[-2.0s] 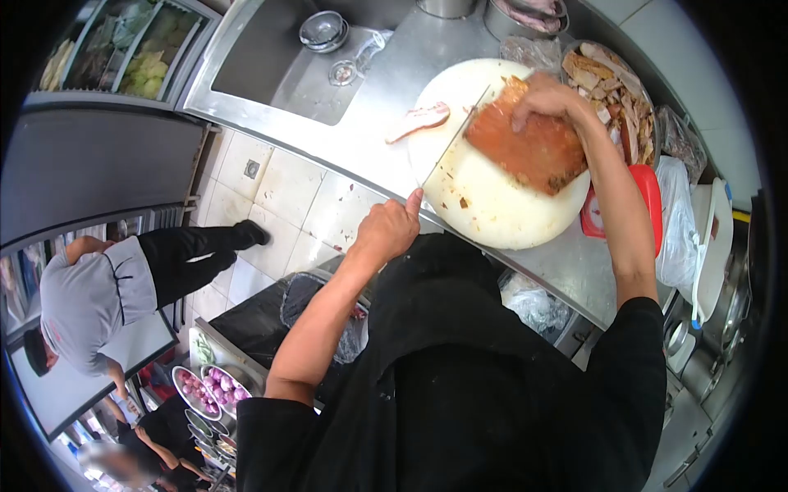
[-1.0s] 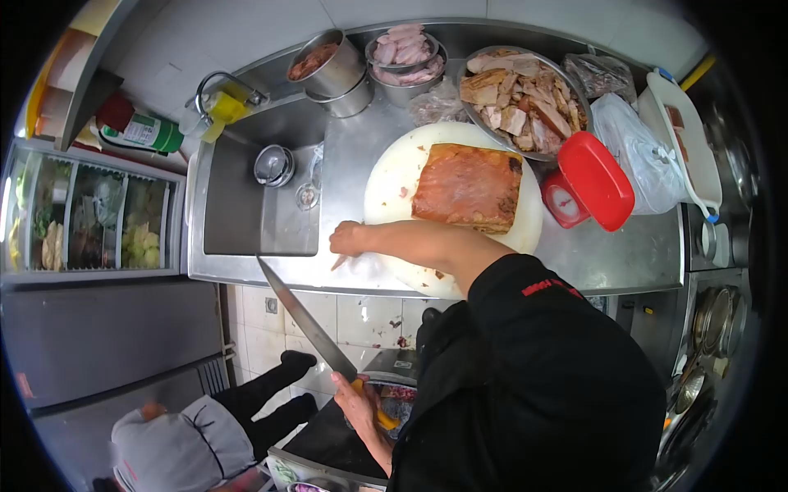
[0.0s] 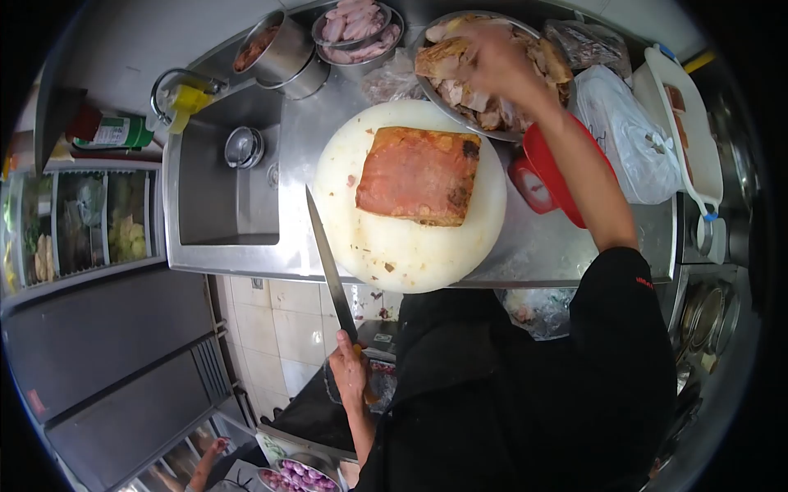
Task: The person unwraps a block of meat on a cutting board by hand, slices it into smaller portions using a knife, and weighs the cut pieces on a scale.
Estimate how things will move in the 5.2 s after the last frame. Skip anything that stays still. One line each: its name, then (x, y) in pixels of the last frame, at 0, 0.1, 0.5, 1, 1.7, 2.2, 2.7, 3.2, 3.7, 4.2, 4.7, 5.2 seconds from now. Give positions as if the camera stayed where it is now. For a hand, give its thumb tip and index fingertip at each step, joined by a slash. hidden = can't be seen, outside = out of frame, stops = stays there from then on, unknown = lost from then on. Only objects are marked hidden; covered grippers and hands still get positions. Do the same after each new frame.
long knife with yellow handle: (335, 283) (337, 287) (341, 273) (378, 246) (382, 238) (385, 209) (386, 204) (381, 218) (390, 216) (389, 229) (393, 241) (389, 236)
block of cured pork: (419, 176) (419, 176) (391, 224) (386, 226) stops
left hand: (337, 331)/(365, 349) (340, 334)/(368, 352) (338, 326)/(367, 342) (364, 310)/(374, 335) (369, 304)/(377, 329) (374, 274)/(382, 302) (376, 265)/(384, 295) (385, 271)/(389, 290) (386, 262)/(392, 288) (378, 276)/(387, 312) (388, 293)/(391, 319) (383, 286)/(384, 312)
right hand: (451, 77)/(457, 26) (423, 160)/(418, 97) (381, 221)/(386, 168) (425, 183)/(414, 173) (413, 193)/(406, 179) (406, 198)/(401, 181) (406, 198)/(400, 183) (320, 140)/(311, 115) (339, 151)/(333, 129) (344, 160)/(338, 136) (345, 171)/(341, 150) (345, 167)/(339, 142)

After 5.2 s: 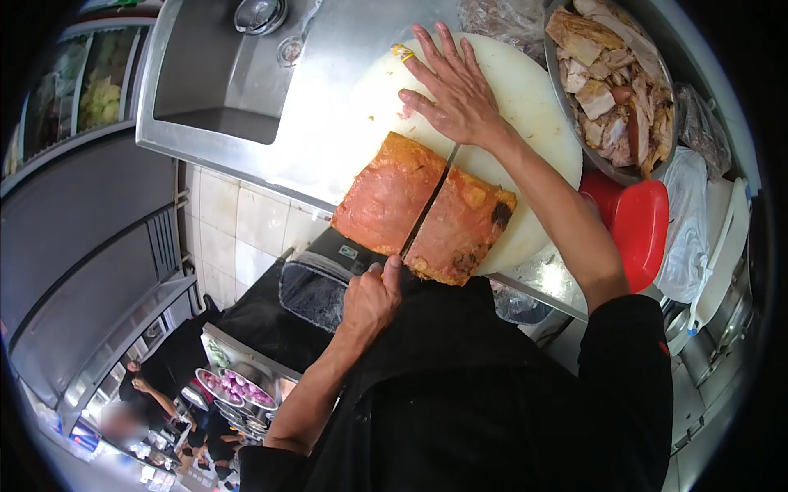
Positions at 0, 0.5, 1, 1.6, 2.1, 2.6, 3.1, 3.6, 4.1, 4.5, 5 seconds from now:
long knife with yellow handle: (427, 207) (371, 278) (349, 167) (356, 223) (359, 257) (408, 256) (418, 236) (408, 233) (399, 242) (323, 248) (295, 260)
block of cured pork: (425, 209) (425, 209) (425, 209) (466, 228) (481, 193) (469, 215) (464, 215) (464, 216) (480, 211) (508, 216) (508, 216)
rectangular half slab of cured pork: hidden (377, 209) (381, 97) (391, 93) stops
pork end trimming: hidden hidden hidden hidden hidden hidden hidden (359, 305) (359, 305) (371, 225) hidden
left hand: (395, 259)/(383, 280) (352, 312)/(337, 321) (329, 193)/(295, 203) (321, 291)/(323, 306) (325, 321)/(330, 324) (364, 312)/(359, 317) (379, 308)/(364, 309) (368, 294)/(356, 301) (358, 302)/(346, 310) (301, 327)/(314, 334) (293, 328)/(314, 344)
right hand: (404, 95)/(407, 56) (393, 242)/(333, 204) (431, 139)/(387, 77) (458, 251)/(467, 197) (460, 211)/(485, 172) (473, 228)/(482, 198) (471, 224)/(477, 198) (472, 222)/(477, 195) (479, 213)/(484, 186) (406, 194)/(395, 164) (504, 170)/(514, 138)

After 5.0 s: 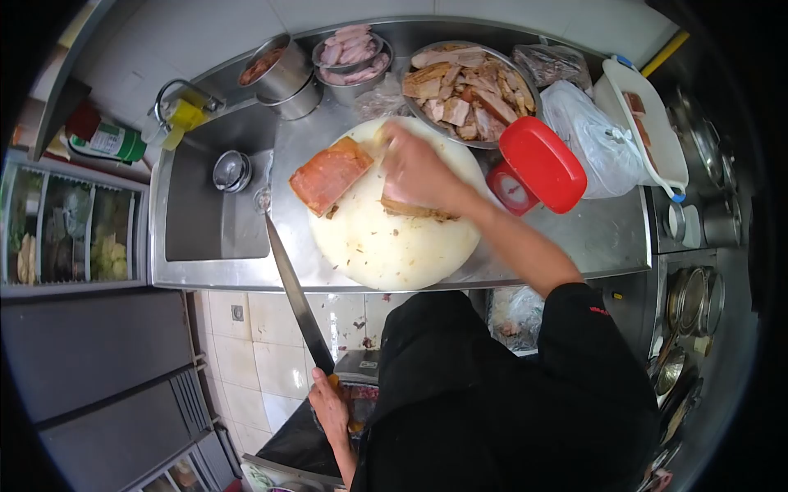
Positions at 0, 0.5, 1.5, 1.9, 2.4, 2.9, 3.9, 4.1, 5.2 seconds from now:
long knife with yellow handle: (302, 310) (318, 300) (320, 316) (331, 311) (341, 292) (351, 286) (374, 236) (379, 185) (379, 265)
block of cured pork: (419, 199) (419, 199) (402, 232) (398, 217) (399, 209) (409, 216) (404, 207) stops
left hand: (312, 369)/(339, 392) (326, 360)/(349, 385) (324, 378)/(346, 399) (333, 372)/(351, 395) (339, 360)/(355, 376) (342, 344)/(353, 366) (367, 301)/(370, 327) (371, 238)/(374, 266) (371, 320)/(371, 349)
right hand: (388, 161)/(382, 142) (489, 56)/(494, 47) (441, 236)/(384, 222) (392, 230)/(398, 196) (406, 237)/(385, 185) (403, 227)/(399, 187) (395, 220)/(401, 200) (395, 220)/(399, 201) (391, 225)/(396, 201)

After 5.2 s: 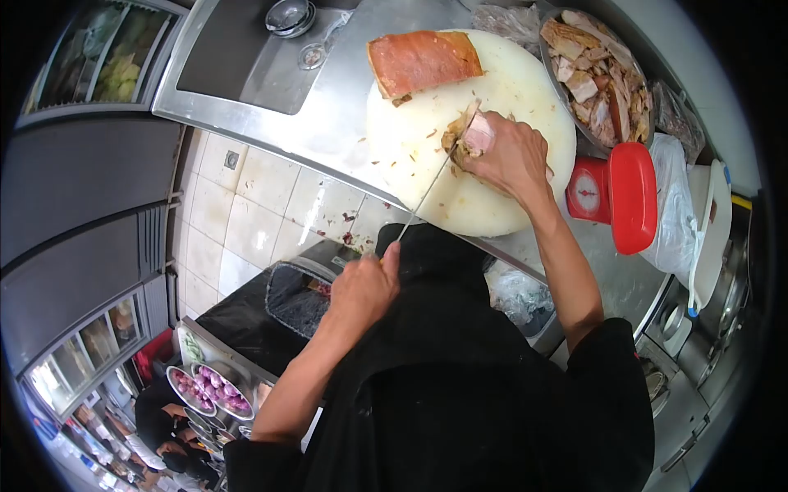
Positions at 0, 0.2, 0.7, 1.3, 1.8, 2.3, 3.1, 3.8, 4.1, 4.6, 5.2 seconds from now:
long knife with yellow handle: (431, 187) (447, 158) (432, 168) (361, 176) (328, 198) (326, 181) (365, 170) (454, 205) (458, 209) (462, 203) (466, 191)
block of cured pork: (492, 143) (492, 142) (522, 128) (503, 181) (503, 181) (503, 181) (503, 181) (474, 170) (474, 169) stops
left hand: (394, 245)/(375, 273) (410, 227)/(387, 229) (391, 227)/(374, 252) (329, 261)/(339, 284) (312, 275)/(331, 303) (315, 254)/(332, 286) (354, 246)/(366, 279) (398, 280)/(381, 300) (409, 280)/(388, 302) (414, 274)/(393, 297) (420, 261)/(395, 281)
right hand: (470, 154)/(488, 131) (469, 153)/(486, 131) (503, 137)/(516, 110) (458, 112)/(458, 101) (428, 150)/(417, 140) (577, 33)/(578, 19) (609, 50)/(614, 8) (524, 166)/(531, 152) (515, 171)/(520, 159) (512, 181)/(521, 165) (480, 203)/(501, 169)

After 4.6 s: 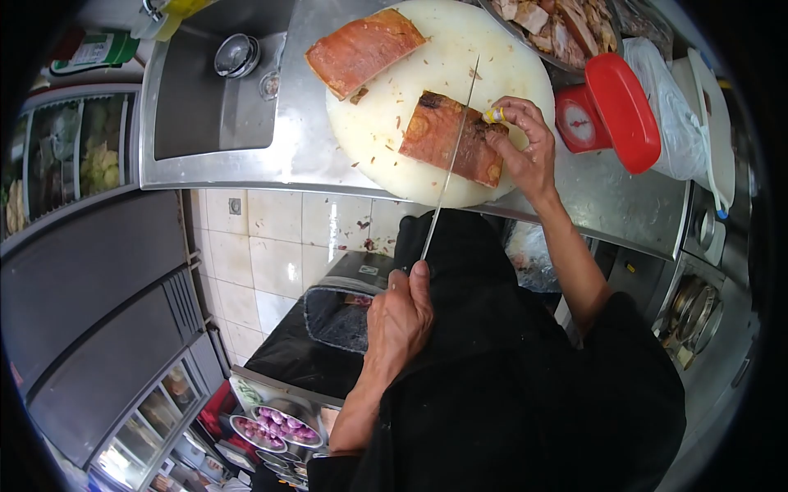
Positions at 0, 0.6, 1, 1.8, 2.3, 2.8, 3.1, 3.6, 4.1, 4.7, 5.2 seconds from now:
long knife with yellow handle: (448, 176) (450, 162) (463, 118) (454, 130) (451, 127) (451, 149) (449, 145) (426, 190) (411, 130) (376, 190) (358, 214)
block of cured pork: (452, 139) (449, 136) (450, 132) (444, 177) (444, 177) (444, 177) (444, 177) (444, 177) (460, 162) (625, 92) (629, 108)
left hand: (421, 264)/(410, 292) (425, 248)/(409, 275) (440, 188)/(425, 219) (434, 207)/(421, 239) (436, 199)/(421, 229) (433, 218)/(419, 249) (435, 207)/(423, 240) (403, 251)/(389, 279) (386, 198)/(370, 233) (360, 265)/(368, 293) (343, 288)/(355, 308)
right hand: (493, 136)/(495, 116) (469, 170)/(477, 127) (475, 155)/(481, 119) (399, 43)/outside (395, 43)/outside (393, 57)/(402, 10) (390, 53)/(406, 5) (479, 193)/(447, 140) (499, 181)/(487, 146) (625, 123)/(642, 89) (621, 115)/(663, 76)

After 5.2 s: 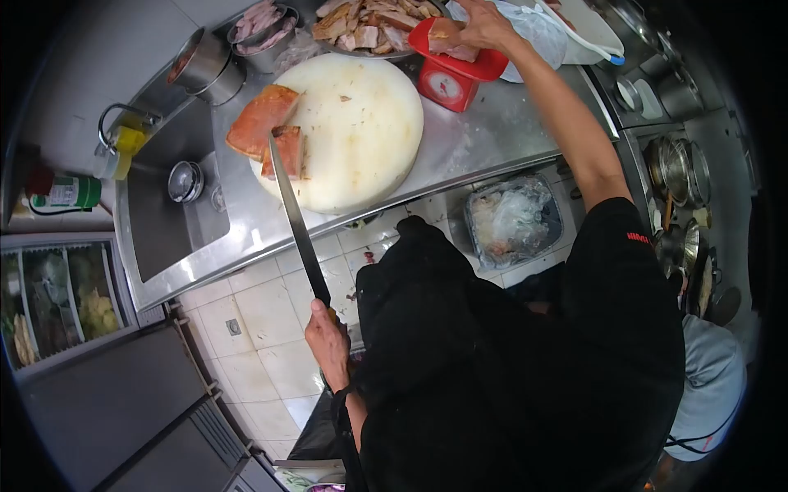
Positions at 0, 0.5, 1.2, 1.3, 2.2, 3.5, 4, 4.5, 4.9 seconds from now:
long knife with yellow handle: (299, 234) (302, 247) (312, 215) (309, 212) (334, 149) (331, 115) (332, 113) (332, 113) (349, 177)
block of cured pork: (451, 38) (449, 40) (447, 31) (433, 26) (346, 127) (348, 122) (348, 123) (351, 125) (343, 129)
left hand: (312, 300)/(336, 323) (312, 311)/(336, 333) (315, 283)/(339, 306) (313, 279)/(341, 304) (341, 204)/(356, 242) (338, 159)/(350, 193) (338, 156)/(352, 188) (341, 152)/(352, 185) (355, 223)/(366, 261)
right hand: (444, 46)/outside (440, 53)/(453, 7) (443, 41)/outside (422, 30)/(429, 0) (343, 120)/(340, 97) (338, 123)/(340, 102) (341, 124)/(341, 102) (342, 122)/(341, 102) (327, 119)/(314, 102)

